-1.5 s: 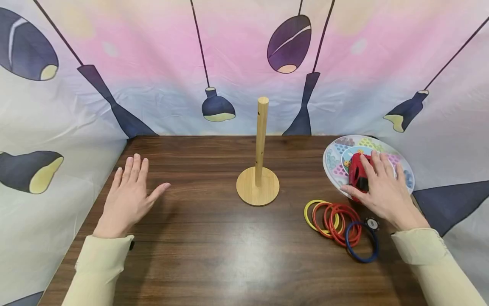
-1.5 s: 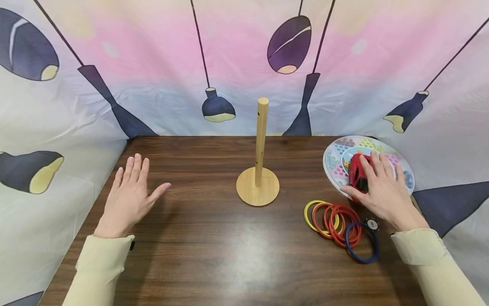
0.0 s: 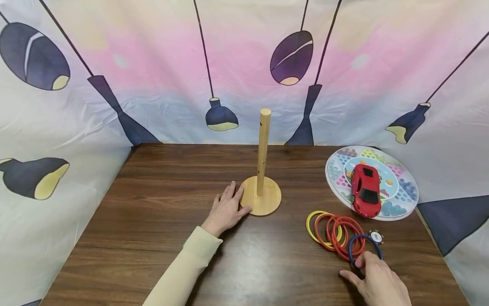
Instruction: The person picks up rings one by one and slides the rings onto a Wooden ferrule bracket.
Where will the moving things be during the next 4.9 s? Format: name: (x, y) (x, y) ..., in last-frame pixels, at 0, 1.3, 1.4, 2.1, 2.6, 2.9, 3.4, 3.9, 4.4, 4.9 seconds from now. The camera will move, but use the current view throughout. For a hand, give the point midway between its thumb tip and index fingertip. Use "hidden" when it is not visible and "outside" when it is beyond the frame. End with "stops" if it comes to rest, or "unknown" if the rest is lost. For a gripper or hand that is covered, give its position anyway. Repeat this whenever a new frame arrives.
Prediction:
blue plastic ring: (365, 253) (379, 262) (379, 262) (376, 249) (368, 196) (353, 156) (302, 122) (280, 117) (267, 136) (262, 177)
right hand: (342, 272) (357, 280) (358, 279) (361, 263) (361, 214) (343, 177) (297, 142) (279, 134) (267, 150) (260, 189)

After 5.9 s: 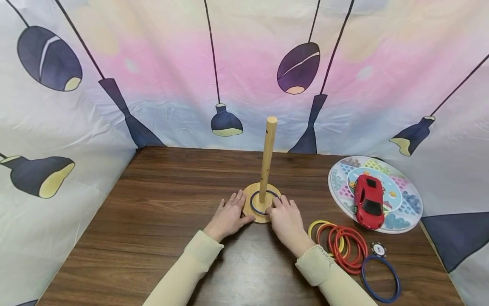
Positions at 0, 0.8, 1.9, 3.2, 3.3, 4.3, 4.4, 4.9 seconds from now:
blue plastic ring: (380, 279) (380, 279) (379, 275) (373, 262) (374, 258) (362, 217) (355, 210) (316, 181)
right hand: (261, 216) (261, 216) (362, 286) (351, 276) (353, 272) (360, 229) (359, 222) (329, 186)

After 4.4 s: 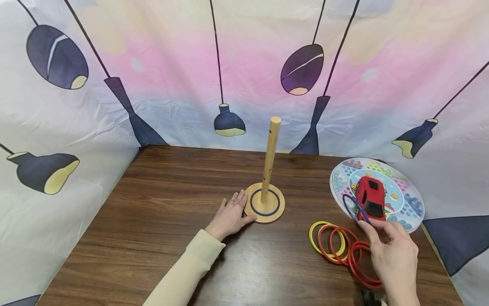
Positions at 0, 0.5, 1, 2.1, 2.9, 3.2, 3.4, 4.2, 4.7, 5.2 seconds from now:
blue plastic ring: (357, 211) (319, 181) (297, 153) (268, 163) (266, 199) stops
right hand: (360, 223) (331, 187) (311, 156) (276, 159) (271, 194) (270, 197) (269, 197) (273, 192) (301, 205) unknown

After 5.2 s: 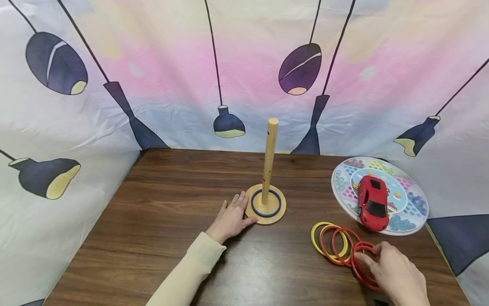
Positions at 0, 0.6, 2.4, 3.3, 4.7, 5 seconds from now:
red plastic ring: (372, 262) (371, 260) (377, 236) (341, 174) (279, 139) (272, 141)

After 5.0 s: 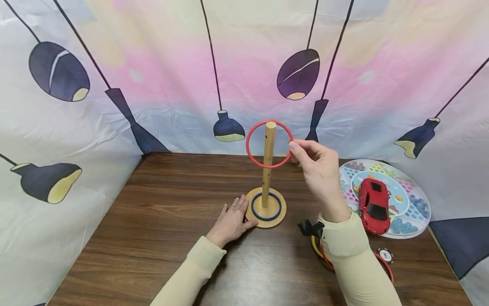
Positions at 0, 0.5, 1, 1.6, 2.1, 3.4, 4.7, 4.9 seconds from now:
red plastic ring: (270, 144) (266, 181) (267, 203) stops
right hand: (285, 145) (275, 175) (273, 195) (272, 197) (272, 199) (333, 235) (355, 291) (354, 290)

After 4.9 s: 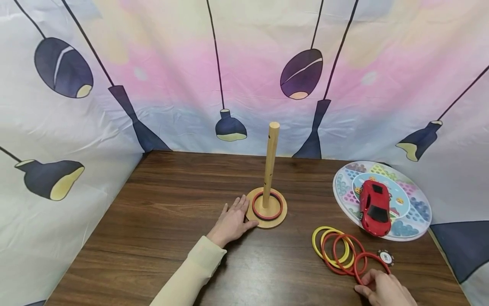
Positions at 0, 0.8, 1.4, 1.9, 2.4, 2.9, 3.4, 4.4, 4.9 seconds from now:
red plastic ring: (373, 273) (370, 268) (378, 252) (369, 228) (359, 207) (338, 189) (321, 178) (290, 160) (278, 146)
right hand: (354, 291) (352, 284) (359, 266) (364, 245) (357, 226) (344, 202) (333, 185) (305, 157) (294, 144)

